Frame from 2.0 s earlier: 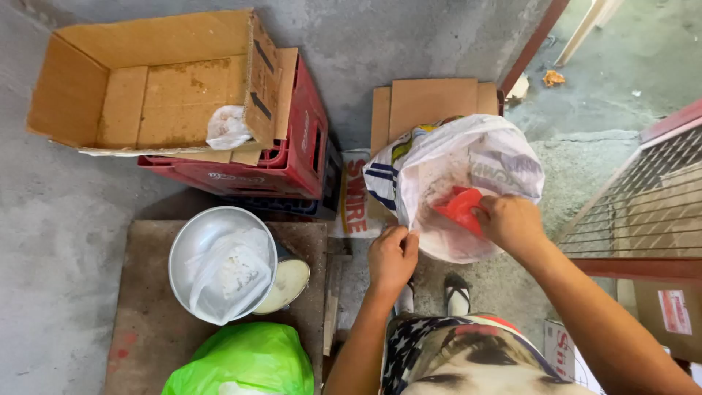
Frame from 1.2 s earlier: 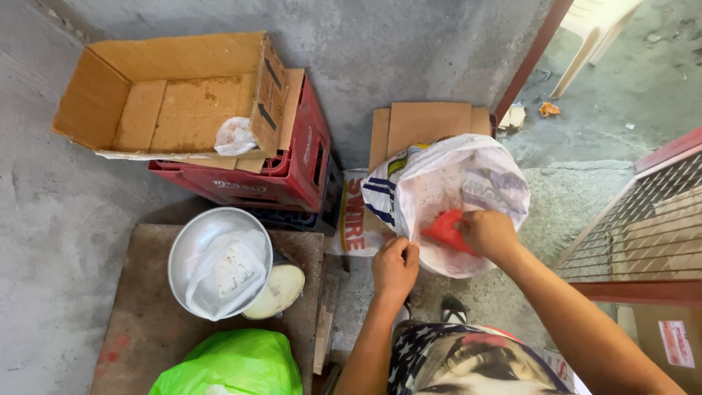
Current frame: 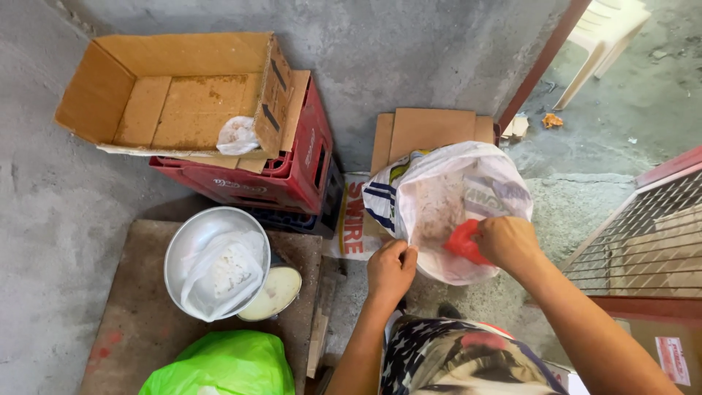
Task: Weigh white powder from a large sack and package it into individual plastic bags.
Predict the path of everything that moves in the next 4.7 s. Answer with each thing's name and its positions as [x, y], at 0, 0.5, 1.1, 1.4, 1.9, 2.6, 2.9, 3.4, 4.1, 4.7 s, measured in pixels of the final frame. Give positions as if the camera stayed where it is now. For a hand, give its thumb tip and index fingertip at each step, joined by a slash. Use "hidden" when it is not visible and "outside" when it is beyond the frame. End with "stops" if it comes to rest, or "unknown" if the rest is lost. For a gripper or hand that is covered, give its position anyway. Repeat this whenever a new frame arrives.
red plastic scoop: [466, 240] [473, 243] [447, 230] [472, 240] [449, 244] [487, 260] [395, 287] [206, 315] [413, 367] [572, 343]
left hand: [415, 247]/[407, 254] [414, 249]/[405, 257] [417, 247]/[408, 256] [415, 249]/[407, 256] [426, 250]/[416, 259] [399, 285]/[390, 291] [279, 342]/[260, 331] [176, 344]/[162, 326] outside [448, 331]/[437, 310]
right hand: [475, 237]/[486, 237] [481, 236]/[494, 238] [458, 232]/[472, 235] [482, 235]/[494, 236] [459, 247]/[469, 245] [523, 267]/[521, 250] [437, 287]/[434, 266] [227, 322]/[239, 316] [451, 387]/[454, 371] [610, 368]/[614, 354]

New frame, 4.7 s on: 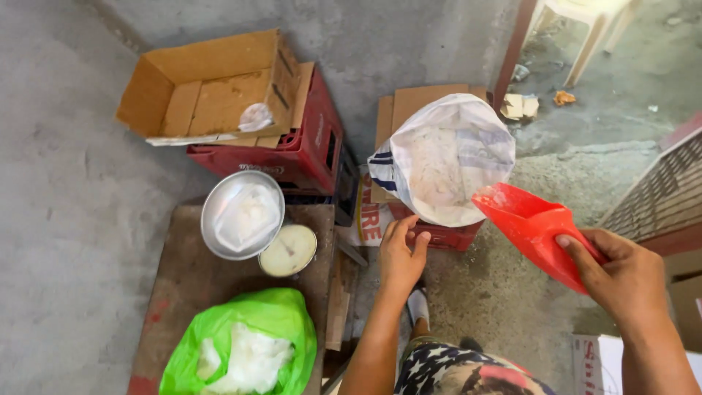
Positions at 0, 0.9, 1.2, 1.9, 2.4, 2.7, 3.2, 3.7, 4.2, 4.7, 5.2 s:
red plastic scoop: [534, 229] [446, 176] [436, 172] [454, 179] [445, 171] [437, 175] [437, 173] [432, 177] [436, 177] [433, 177] [443, 188]
left hand: [426, 234]/[417, 219] [397, 182]/[391, 192] [400, 181]/[393, 191] [403, 180]/[396, 192] [398, 180]/[393, 190] [401, 181]/[394, 192] [401, 181]/[396, 191] [400, 185]/[393, 194] [402, 187]/[396, 196] [402, 186]/[396, 194] [408, 189]/[401, 199]
right hand: [565, 240]/[573, 233] [452, 173]/[465, 176] [445, 172]/[456, 174] [460, 173]/[473, 175] [453, 170]/[464, 170] [448, 173]/[456, 172] [447, 173]/[457, 174] [442, 176]/[452, 175] [446, 177]/[455, 175] [444, 176]/[454, 174] [451, 187]/[462, 184]

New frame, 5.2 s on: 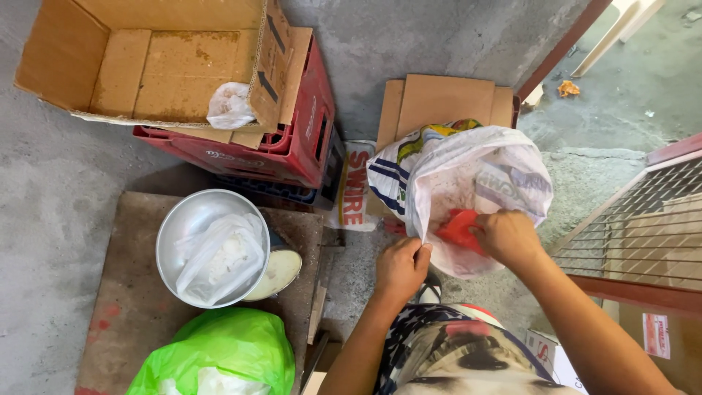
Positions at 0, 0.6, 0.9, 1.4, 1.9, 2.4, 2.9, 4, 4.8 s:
red plastic scoop: [461, 229] [479, 237] [500, 250] [305, 315] [209, 342] [406, 313] [565, 265] [452, 210] [436, 206]
left hand: [430, 246]/[419, 253] [413, 258]/[400, 266] [393, 271]/[382, 281] [201, 343]/[172, 328] [157, 350]/[139, 334] outside/[291, 393] outside [415, 234]/[404, 247] [414, 237]/[404, 248]
right hand: [472, 231]/[483, 230] [506, 247]/[512, 233] [539, 271]/[544, 253] [337, 324]/[342, 300] [232, 356]/[240, 338] [445, 338]/[454, 321] [599, 288]/[584, 284] [469, 223]/[472, 224] [451, 212]/[463, 213]

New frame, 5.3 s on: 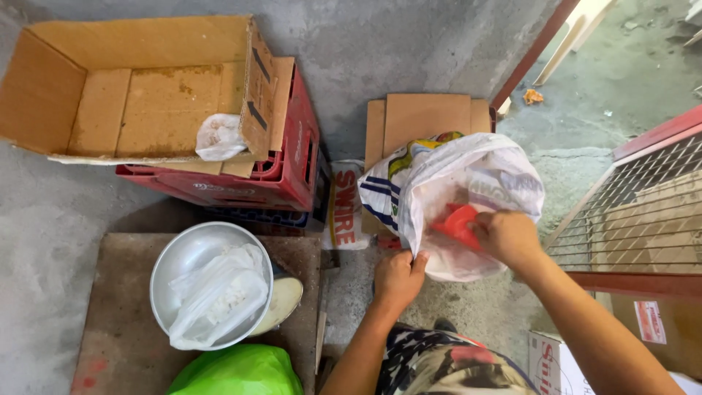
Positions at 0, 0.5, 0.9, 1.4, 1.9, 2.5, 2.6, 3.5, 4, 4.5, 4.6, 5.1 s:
red plastic scoop: [458, 224] [459, 224] [455, 225] [451, 229] [455, 235] [489, 257] [496, 266] [297, 306] [278, 297] [461, 247] [489, 234] [475, 224]
small clear plastic bag of white powder: [220, 296] [220, 296] [220, 296] [220, 296] [220, 296] [220, 296] [220, 296] [220, 296] [209, 319] [212, 308] stops
large white printed sack of powder: [458, 203] [458, 204] [458, 205] [459, 205] [459, 209] [461, 217] stops
left hand: [427, 253]/[416, 264] [427, 254]/[416, 265] [426, 255]/[416, 265] [428, 255]/[418, 265] [431, 261]/[420, 270] [452, 310]/[435, 320] [459, 334]/[445, 342] outside outside outside outside [451, 334]/[440, 311]
right hand: [473, 226]/[482, 224] [473, 227]/[485, 228] [469, 229]/[478, 227] [469, 233]/[481, 233] [468, 241]/[478, 240] [538, 301]/[545, 284] [554, 324]/[557, 306] outside outside [484, 319]/[490, 301] [513, 283]/[510, 278] [515, 260]/[521, 241]

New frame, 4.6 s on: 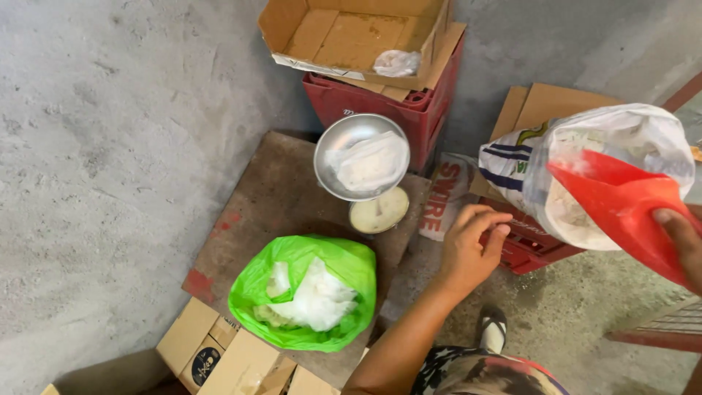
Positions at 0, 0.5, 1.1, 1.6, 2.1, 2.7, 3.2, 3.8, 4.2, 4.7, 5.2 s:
red plastic scoop: [622, 207] [606, 200] [594, 211] [594, 211] hidden hidden hidden hidden hidden hidden hidden
small clear plastic bag of white powder: [369, 162] [369, 162] [369, 162] [368, 134] [370, 163] [356, 138] [374, 151] [358, 133] [369, 156] [375, 163] [384, 160]
left hand: [507, 228]/[507, 217] [578, 230]/[571, 209] [388, 208]/[379, 181] [329, 162]/[319, 158] [326, 161]/[303, 142] [305, 128]/[307, 133] [349, 90]/[337, 76] [371, 150]/[369, 145] [385, 150]/[382, 157] [374, 155]/[373, 152] [377, 144]/[376, 147]
right hand: [655, 214]/[648, 221] [661, 201]/[671, 190] [460, 180]/[449, 165] [394, 97]/[396, 86] [411, 153]/[392, 100] [386, 63]/[374, 42] [356, 138]/[346, 123] [354, 115]/[322, 103] [388, 135]/[367, 135] [384, 147]/[382, 142] [417, 88]/[412, 95]

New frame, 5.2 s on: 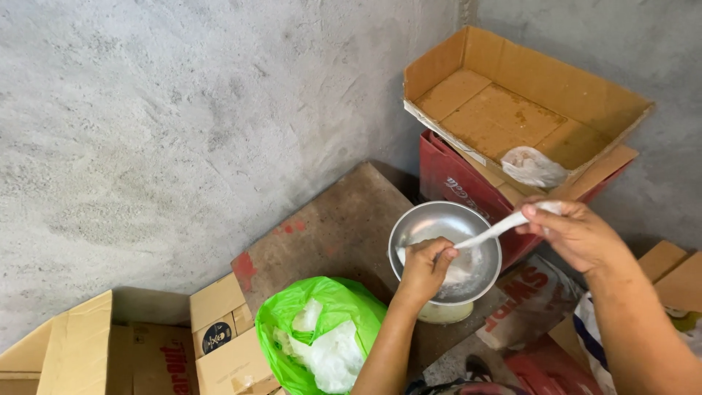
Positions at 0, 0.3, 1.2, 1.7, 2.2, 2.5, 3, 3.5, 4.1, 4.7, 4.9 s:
small clear plastic bag of white powder: [457, 258] [461, 256] [456, 266] [506, 291] [445, 254] [436, 253] [441, 266] [441, 269] [442, 267] [443, 261] [444, 257]
left hand: [456, 249]/[454, 250] [464, 256]/[465, 256] [449, 249]/[446, 247] [468, 262]/[468, 256] [431, 240]/[438, 235] [431, 240]/[437, 234] [434, 245]/[436, 243] [441, 251]/[439, 251] [432, 243]/[432, 244] [445, 254]/[438, 249] [447, 260]/[441, 252]
right hand: [526, 213]/[518, 216] [475, 235]/[462, 229] [499, 244]/[481, 245] [456, 263]/[446, 261] [457, 244]/[443, 240] [444, 261]/[444, 247] [439, 259]/[440, 246] [450, 251]/[450, 244] [444, 251]/[445, 248] [449, 247]/[453, 245] [454, 245]/[454, 245]

